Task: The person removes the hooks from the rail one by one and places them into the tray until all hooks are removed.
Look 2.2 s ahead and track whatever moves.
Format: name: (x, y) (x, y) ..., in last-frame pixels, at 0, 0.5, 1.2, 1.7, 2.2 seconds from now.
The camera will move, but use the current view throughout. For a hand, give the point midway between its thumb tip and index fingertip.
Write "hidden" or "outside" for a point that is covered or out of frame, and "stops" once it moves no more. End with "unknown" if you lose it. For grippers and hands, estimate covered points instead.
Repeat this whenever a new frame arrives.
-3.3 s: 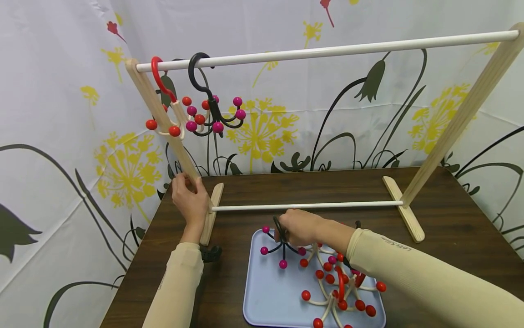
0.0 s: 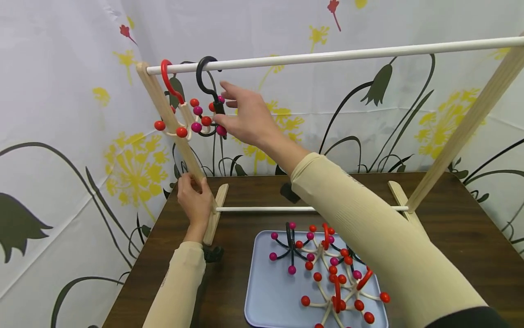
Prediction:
black hook with pink balls: (218, 106) (221, 106) (216, 107) (225, 103) (238, 86)
right hand: (209, 100) (212, 109) (207, 111) (215, 111) (229, 96)

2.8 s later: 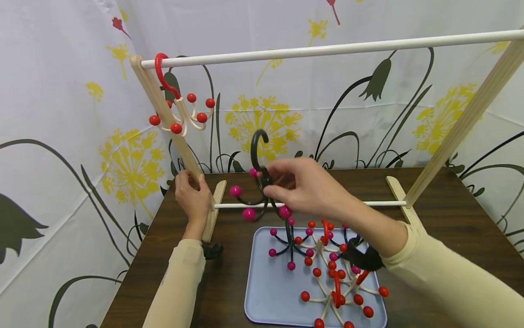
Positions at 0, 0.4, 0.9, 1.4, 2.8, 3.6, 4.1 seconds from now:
black hook with pink balls: (265, 182) (281, 262) (280, 303) (281, 298) (293, 293) stops
right hand: (253, 186) (269, 261) (270, 310) (272, 305) (281, 295) (295, 285) (278, 235)

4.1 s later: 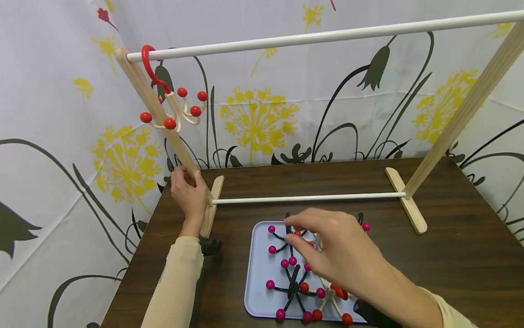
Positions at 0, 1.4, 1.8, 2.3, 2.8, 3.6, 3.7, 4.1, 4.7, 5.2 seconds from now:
red and cream hook with red balls: (172, 97) (175, 95) (192, 91) (215, 95) (220, 93) (233, 126) (233, 143) (238, 198) (251, 250) (259, 257)
right hand: (275, 233) (163, 108) (181, 102) (204, 101) (210, 101) (221, 131) (222, 147) (224, 201) (238, 248) (245, 258)

